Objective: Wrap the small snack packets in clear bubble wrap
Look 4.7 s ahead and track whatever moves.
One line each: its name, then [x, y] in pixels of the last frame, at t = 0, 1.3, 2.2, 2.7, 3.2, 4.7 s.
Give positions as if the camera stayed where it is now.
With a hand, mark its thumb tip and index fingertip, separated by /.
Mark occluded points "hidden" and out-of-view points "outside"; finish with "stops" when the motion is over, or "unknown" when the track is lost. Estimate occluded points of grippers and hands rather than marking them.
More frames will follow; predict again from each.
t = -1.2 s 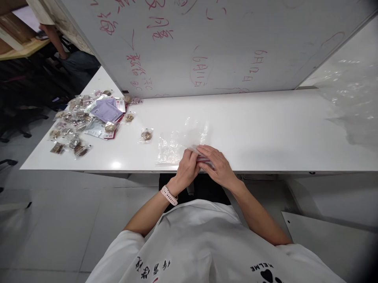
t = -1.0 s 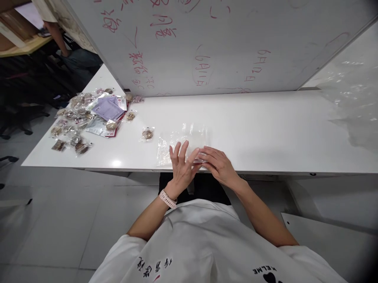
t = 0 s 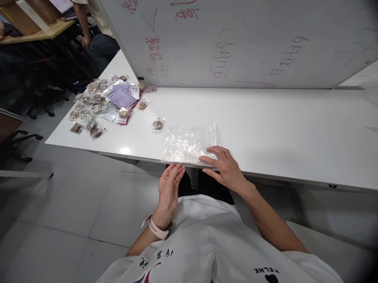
red snack packet in clear wrap: [191, 145] [207, 145] [214, 139] [320, 111] [360, 80] [352, 83]
pile of clear bubble wrap sheets: [371, 94] [371, 94] [371, 94] [371, 94] [371, 94] [338, 114]
left hand: [176, 165]/[175, 164] [212, 169]/[215, 155] [218, 140]/[217, 135] [238, 127]/[242, 121] [235, 128]/[241, 125] [258, 146]/[265, 107]
right hand: [205, 168]/[200, 159] [216, 167]/[213, 152] [218, 139]/[218, 126] [324, 115]/[321, 115] [370, 82]/[370, 83] [268, 143]/[269, 139]

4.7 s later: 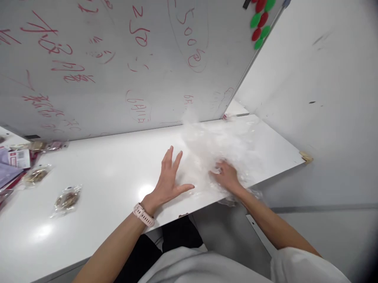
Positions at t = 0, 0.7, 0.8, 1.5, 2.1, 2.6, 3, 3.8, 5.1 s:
pile of clear bubble wrap sheets: [221, 153] [207, 154] [214, 154] [209, 161] stops
clear bubble wrap sheet: hidden hidden hidden [128, 211] [120, 197] [135, 192] [123, 204] [110, 207] [111, 212]
round brown snack in clear packet: [67, 200] [67, 200] [67, 200] [67, 200] [67, 200] [67, 200] [67, 199] hidden [114, 231]
small tan snack in clear packet: [37, 176] [37, 176] [37, 176] [37, 176] [37, 176] [37, 176] [37, 176] hidden [124, 222]
left hand: [192, 184]/[182, 152] [191, 162]/[188, 150] [194, 162]/[190, 150] [41, 229]/[97, 193] [36, 229]/[60, 216] [60, 245]/[46, 233] [69, 202]/[66, 189] unknown
right hand: [202, 172]/[202, 167] [242, 132]/[247, 127] [259, 126]/[255, 125] [140, 208]/[130, 182] [157, 158]/[160, 158] [169, 169]/[164, 153] [124, 214]/[117, 196] [130, 232]/[110, 191] [149, 227]/[146, 233]

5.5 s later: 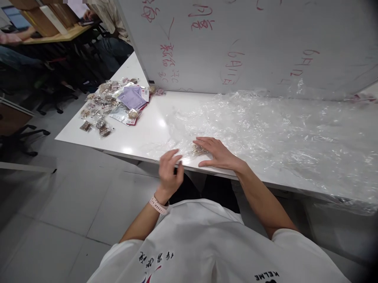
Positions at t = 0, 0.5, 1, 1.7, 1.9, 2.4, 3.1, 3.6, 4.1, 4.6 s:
clear bubble wrap sheet: [189, 135] [192, 137] [191, 135] [187, 129] [194, 133] [198, 135] [190, 141] [193, 139] [197, 147] [195, 141]
round brown snack in clear packet: [197, 149] [196, 151] [191, 148] [191, 134] [191, 134] hidden hidden hidden hidden hidden
small tan snack in clear packet: [202, 148] [202, 150] [196, 148] [195, 134] [195, 133] hidden hidden hidden hidden hidden
left hand: [184, 160]/[183, 153] [189, 150]/[187, 147] [186, 142]/[186, 144] [176, 123]/[181, 127] [187, 117]/[193, 123] [200, 137]/[188, 140] [195, 150]/[187, 137] [190, 147]/[186, 143] [192, 154]/[191, 150] [194, 139]/[190, 132]
right hand: [197, 165]/[191, 142] [207, 149]/[205, 146] [197, 154]/[193, 148] [201, 129]/[197, 131] [199, 131]/[197, 132] [197, 137]/[200, 140] [198, 139]/[185, 131] [215, 147]/[213, 147] [198, 156]/[192, 143] [196, 153]/[196, 142]

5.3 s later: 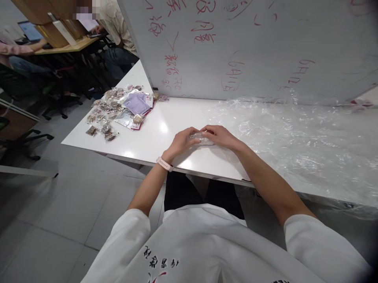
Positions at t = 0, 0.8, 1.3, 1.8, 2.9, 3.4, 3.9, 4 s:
pile of clear bubble wrap sheets: [304, 148] [304, 148] [304, 148] [304, 148] [290, 141] [317, 148] [321, 149] [333, 149]
clear bubble wrap sheet: [202, 139] [278, 100] [327, 101] [361, 101] stops
clear bubble wrap sheet: hidden hidden hidden hidden [227, 139] [228, 140] [211, 141] [211, 141]
left hand: [200, 140]/[199, 135] [193, 123]/[194, 125] [198, 127]/[194, 129] [196, 125]/[193, 128] [214, 166]/[216, 149] [228, 173]/[231, 170] [174, 160]/[173, 163] [176, 161]/[175, 164]
right hand: [201, 133]/[199, 137] [299, 105]/[301, 94] unknown

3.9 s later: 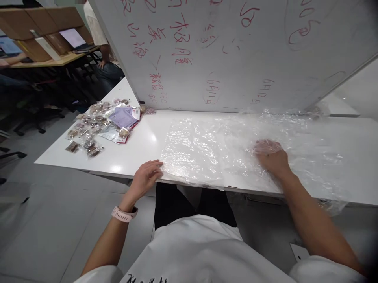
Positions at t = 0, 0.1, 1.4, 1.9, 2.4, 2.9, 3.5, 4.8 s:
clear bubble wrap sheet: [198, 151] [197, 151] [197, 151] [197, 151] [197, 151] [197, 151] [197, 151] [200, 138]
flat purple packet: hidden hidden [141, 118] [159, 124] stops
flat purple packet: hidden hidden [123, 113] [125, 116] [125, 116] [125, 111] [138, 118] [138, 118]
red and white snack packet: [139, 112] [139, 112] [139, 112] [139, 112] [145, 109] [136, 117] [196, 143] [194, 148]
left hand: [162, 172]/[161, 175] [164, 173]/[163, 176] [131, 117]/[130, 115] [148, 121]/[147, 115] [148, 115]/[141, 107] [142, 126]/[134, 120] [197, 146]/[195, 135] [187, 136]/[190, 135]
right hand: [260, 149]/[258, 143] [270, 147]/[265, 140] [193, 159]/[188, 150] [193, 159]/[187, 150] [193, 158]/[188, 150] [193, 158]/[188, 150] [221, 128]/[216, 123] [210, 142]/[209, 132]

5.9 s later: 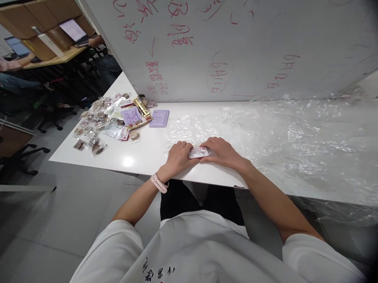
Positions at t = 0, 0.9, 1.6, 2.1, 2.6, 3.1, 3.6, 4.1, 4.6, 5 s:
clear bubble wrap sheet: [198, 138] [197, 135] [196, 135] [194, 137] [194, 135] [194, 137] [200, 133] [203, 134] [213, 134] outside
red and white snack packet: [198, 153] [197, 147] [198, 142] [197, 138] [195, 137] [197, 139] [201, 133] [208, 135] [220, 137] outside
left hand: [200, 158]/[192, 152] [191, 143]/[190, 144] [197, 141]/[192, 146] [192, 135]/[193, 138] [189, 141]/[194, 135] [190, 146]/[193, 133] [197, 129]/[195, 133] [201, 123]/[199, 133] [194, 125]/[192, 121] [195, 117]/[192, 108]
right hand: [198, 161]/[200, 150] [202, 140]/[207, 146] [207, 138]/[206, 135] [201, 141]/[197, 130] [199, 142]/[197, 133] [198, 143]/[197, 135] [208, 130]/[209, 136] [206, 136]/[212, 135] [228, 142]/[229, 139] outside

